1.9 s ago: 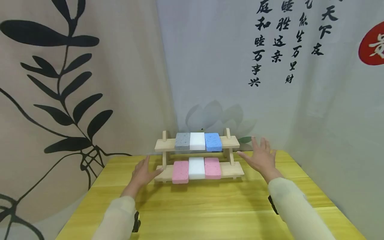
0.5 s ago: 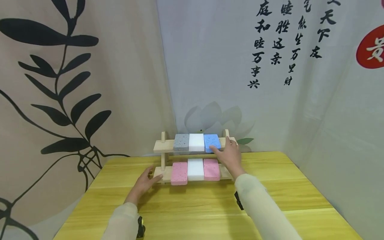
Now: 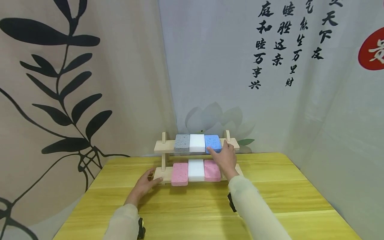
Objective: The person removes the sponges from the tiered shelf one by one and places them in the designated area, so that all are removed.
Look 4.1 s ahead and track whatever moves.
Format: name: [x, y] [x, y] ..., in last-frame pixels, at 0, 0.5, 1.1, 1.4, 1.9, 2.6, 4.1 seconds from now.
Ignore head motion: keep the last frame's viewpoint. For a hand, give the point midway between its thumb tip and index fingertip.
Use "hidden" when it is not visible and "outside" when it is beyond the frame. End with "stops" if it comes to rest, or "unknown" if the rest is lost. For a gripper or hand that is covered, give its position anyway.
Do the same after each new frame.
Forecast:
blue sponge: [213, 143] [213, 143] [213, 142] [213, 143] [217, 143] [236, 139] [257, 165]
right hand: [213, 144] [211, 145] [210, 146] [211, 146] [214, 145] [235, 142] [256, 168]

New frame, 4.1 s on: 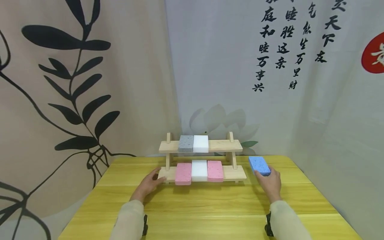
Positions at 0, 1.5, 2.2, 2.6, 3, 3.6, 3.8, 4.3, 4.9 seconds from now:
blue sponge: [259, 165] [256, 173] stops
right hand: [259, 169] [257, 176] [256, 166] [254, 157] [246, 150] [227, 143] [221, 142] [207, 142] [199, 144]

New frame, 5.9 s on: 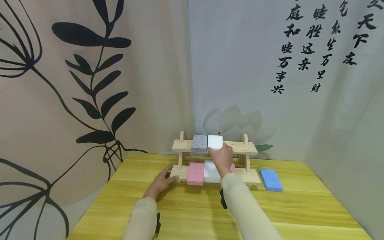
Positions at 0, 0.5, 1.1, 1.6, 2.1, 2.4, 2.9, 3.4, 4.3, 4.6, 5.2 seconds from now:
white sponge: [215, 143] [220, 142] [231, 144] [244, 148] [261, 149] [275, 150] [288, 153] [295, 159] [297, 173] [295, 175] [294, 178]
right hand: [211, 146] [217, 147] [230, 147] [243, 151] [259, 152] [273, 153] [287, 156] [293, 161] [295, 176] [293, 177] [291, 181]

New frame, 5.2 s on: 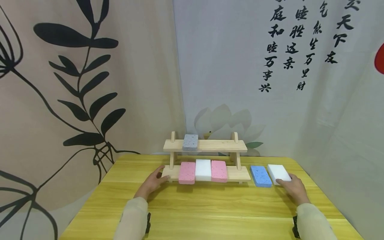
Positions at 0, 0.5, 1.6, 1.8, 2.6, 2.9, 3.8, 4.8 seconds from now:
right hand: [279, 176] [279, 179] [279, 170] [277, 166] [260, 149] [252, 145] [224, 139] [194, 143]

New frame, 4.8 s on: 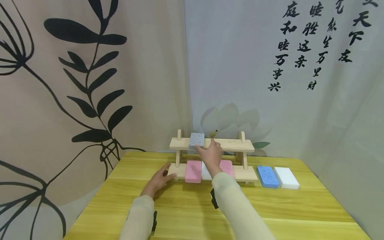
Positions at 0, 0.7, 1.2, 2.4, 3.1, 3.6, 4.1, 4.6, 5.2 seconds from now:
gray speckled sponge: [197, 141] [197, 140] [197, 140] [209, 143] [224, 144] [242, 143] [266, 140] [288, 144] [304, 155]
right hand: [200, 142] [193, 143] [193, 144] [207, 145] [222, 147] [241, 146] [264, 144] [285, 147] [301, 158]

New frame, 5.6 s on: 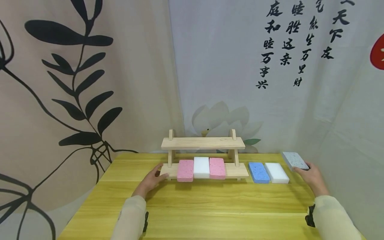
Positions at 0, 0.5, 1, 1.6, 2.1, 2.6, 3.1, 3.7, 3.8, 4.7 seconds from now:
gray speckled sponge: [295, 162] [296, 168] [294, 171] [291, 172] stops
right hand: [295, 164] [296, 170] [296, 173] [296, 171] [292, 164] [281, 160] [267, 160] [239, 162] [235, 163] [215, 172]

